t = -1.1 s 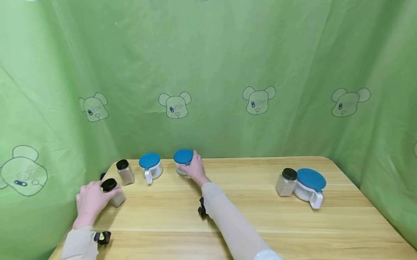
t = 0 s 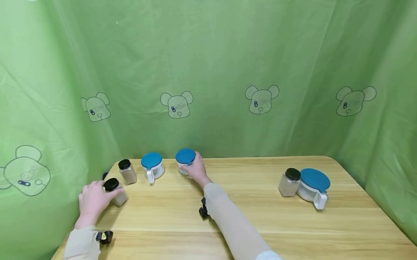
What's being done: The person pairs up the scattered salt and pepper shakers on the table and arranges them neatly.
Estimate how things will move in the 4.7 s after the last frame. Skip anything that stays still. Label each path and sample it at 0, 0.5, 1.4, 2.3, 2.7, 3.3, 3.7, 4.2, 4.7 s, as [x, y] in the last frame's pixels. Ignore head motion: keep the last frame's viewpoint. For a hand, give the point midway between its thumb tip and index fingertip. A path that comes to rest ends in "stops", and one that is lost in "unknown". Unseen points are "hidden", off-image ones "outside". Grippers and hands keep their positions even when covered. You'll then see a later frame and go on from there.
glass shaker with black lid: [116, 192] [116, 193] [116, 192] [121, 191] [124, 190] [129, 190] [134, 190] [140, 190] [147, 189]
white seasoning pot with blue lid: [186, 162] [186, 162] [187, 163] [188, 161] [188, 161] [195, 161] [198, 162] [200, 163] [204, 163]
left hand: [127, 184] [127, 184] [127, 184] [131, 182] [135, 181] [140, 182] [145, 182] [151, 181] [159, 181]
right hand: [198, 158] [198, 158] [199, 158] [199, 157] [200, 158] [206, 158] [209, 158] [212, 159] [215, 160]

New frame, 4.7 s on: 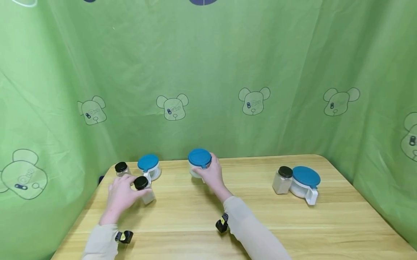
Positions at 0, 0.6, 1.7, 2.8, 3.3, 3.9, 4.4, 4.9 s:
glass shaker with black lid: [144, 190] [153, 184] [168, 177] [182, 173] [190, 172] [200, 172] [209, 173] [216, 175]
white seasoning pot with blue lid: [200, 163] [204, 165] [211, 165] [222, 167] [229, 168] [237, 171] [243, 173] [248, 176]
left hand: [156, 182] [164, 177] [179, 170] [194, 167] [202, 167] [212, 167] [221, 168] [227, 169]
right hand: [211, 160] [214, 161] [221, 162] [233, 163] [239, 165] [248, 167] [255, 170] [259, 172]

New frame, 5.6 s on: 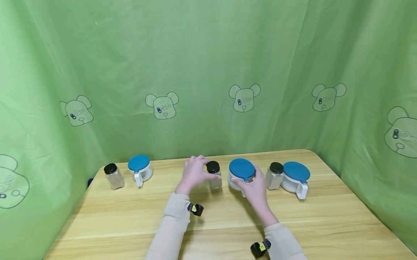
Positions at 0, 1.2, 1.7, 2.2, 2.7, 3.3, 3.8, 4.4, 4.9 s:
glass shaker with black lid: [214, 175] [219, 180] stops
left hand: [225, 169] [231, 174] [231, 175] [231, 176] [231, 176] [231, 175] [231, 174] [232, 173] [231, 169]

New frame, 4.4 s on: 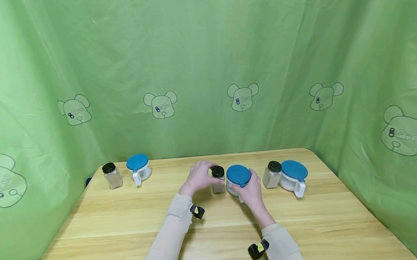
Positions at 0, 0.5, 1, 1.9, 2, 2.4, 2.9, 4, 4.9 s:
left hand: [231, 172] [229, 168] [228, 166] [208, 169] [206, 169] [196, 171] [184, 175] [159, 169] [140, 168]
right hand: [250, 176] [251, 171] [253, 167] [249, 162] [247, 163] [236, 163] [222, 164] [196, 173] [184, 173]

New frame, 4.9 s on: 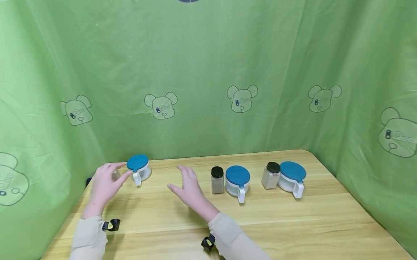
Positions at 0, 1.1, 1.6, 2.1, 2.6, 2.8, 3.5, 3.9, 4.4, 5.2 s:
left hand: [140, 168] [124, 170] [121, 168] [121, 168] [125, 168] [126, 168] [125, 168] [123, 169] stops
right hand: [184, 174] [167, 174] [160, 174] [153, 175] [150, 172] [149, 171] [151, 171] [150, 170] [152, 167] [150, 165]

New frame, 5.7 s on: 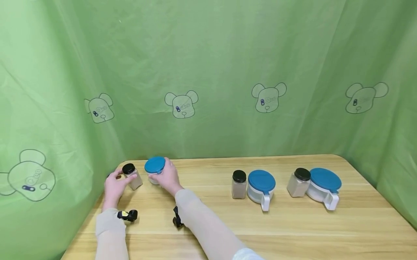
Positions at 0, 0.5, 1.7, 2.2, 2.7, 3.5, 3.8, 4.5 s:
glass shaker with black lid: [132, 176] [133, 177] [139, 175] [144, 173] [151, 172] [162, 173] [166, 174] [171, 176]
white seasoning pot with blue lid: [156, 170] [157, 170] [167, 170] [173, 170] [178, 171] [187, 174] [190, 174] [195, 178]
left hand: [141, 171] [143, 171] [148, 169] [153, 168] [161, 166] [172, 167] [177, 168] [182, 170]
right hand: [168, 165] [169, 165] [179, 164] [184, 165] [189, 166] [197, 170] [200, 171] [206, 174]

